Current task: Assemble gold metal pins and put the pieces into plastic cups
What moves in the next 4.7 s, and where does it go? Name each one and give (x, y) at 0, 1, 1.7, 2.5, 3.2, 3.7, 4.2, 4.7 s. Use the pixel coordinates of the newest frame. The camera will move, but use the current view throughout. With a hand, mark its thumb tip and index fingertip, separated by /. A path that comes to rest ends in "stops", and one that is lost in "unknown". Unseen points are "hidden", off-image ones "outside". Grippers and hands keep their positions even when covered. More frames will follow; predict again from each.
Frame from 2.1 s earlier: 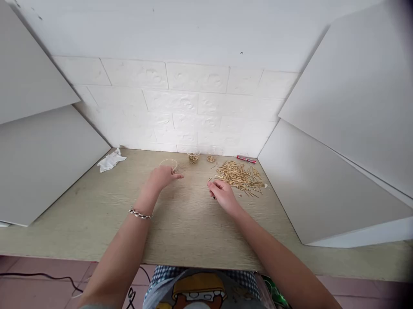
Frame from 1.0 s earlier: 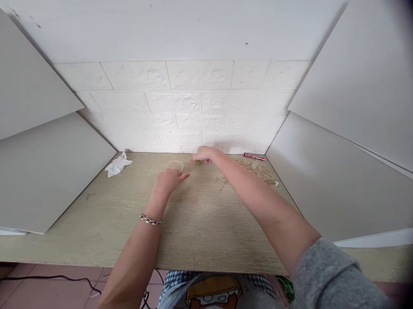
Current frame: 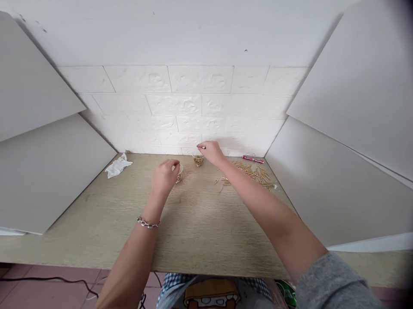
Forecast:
left hand: (179, 165)/(181, 164) (212, 184)/(214, 184) (206, 181)/(203, 187) (208, 186)/(203, 193) (202, 182)/(201, 186) (207, 185)/(207, 189) (212, 189)/(211, 192) (211, 181)/(209, 191)
right hand: (200, 149)/(195, 148) (212, 184)/(212, 175) (215, 181)/(216, 180) (219, 176)/(220, 187) (215, 186)/(215, 196) (219, 179)/(218, 191) (215, 179)/(214, 188) (219, 178)/(217, 188)

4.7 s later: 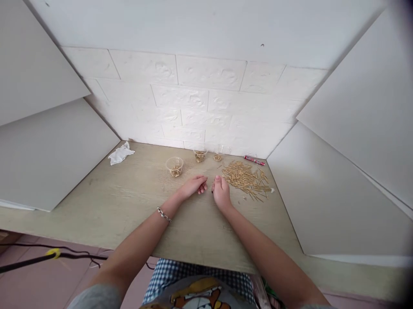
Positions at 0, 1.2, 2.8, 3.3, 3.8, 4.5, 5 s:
right hand: (218, 176)/(215, 185) (210, 182)/(212, 184) unknown

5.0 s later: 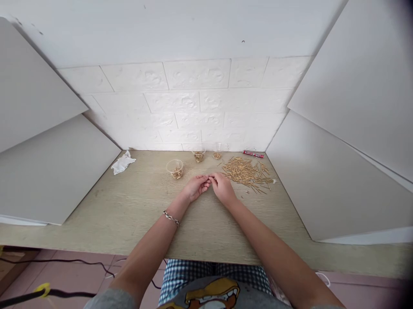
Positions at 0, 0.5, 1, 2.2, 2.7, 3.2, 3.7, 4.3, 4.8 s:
right hand: (211, 178)/(208, 179) (218, 174)/(218, 182) (214, 175)/(214, 176) (214, 175)/(215, 176) stops

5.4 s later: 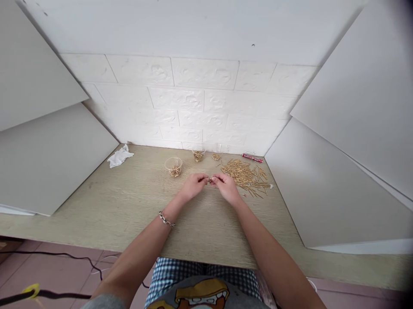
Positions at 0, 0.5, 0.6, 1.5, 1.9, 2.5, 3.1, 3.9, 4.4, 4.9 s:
right hand: (211, 178)/(211, 179) (213, 180)/(211, 181) (212, 180)/(211, 181) (212, 179)/(210, 181) (212, 178)/(210, 179) (213, 176)/(210, 178) (212, 178)/(211, 180) (214, 175)/(212, 182) (216, 175)/(218, 184) (216, 175)/(218, 184)

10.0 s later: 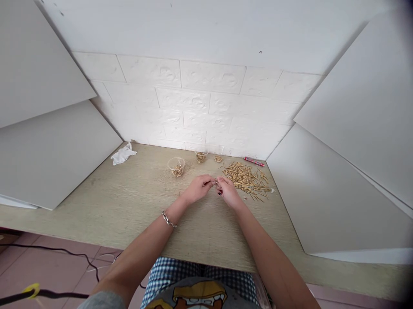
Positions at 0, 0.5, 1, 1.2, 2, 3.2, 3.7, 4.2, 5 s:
left hand: (215, 183)/(216, 188) (213, 184)/(215, 189) (214, 185)/(215, 188) (214, 184)/(216, 188) (213, 176)/(213, 180) (212, 176)/(212, 179) (210, 177)/(210, 179) (218, 182)/(216, 188) (216, 184)/(215, 189)

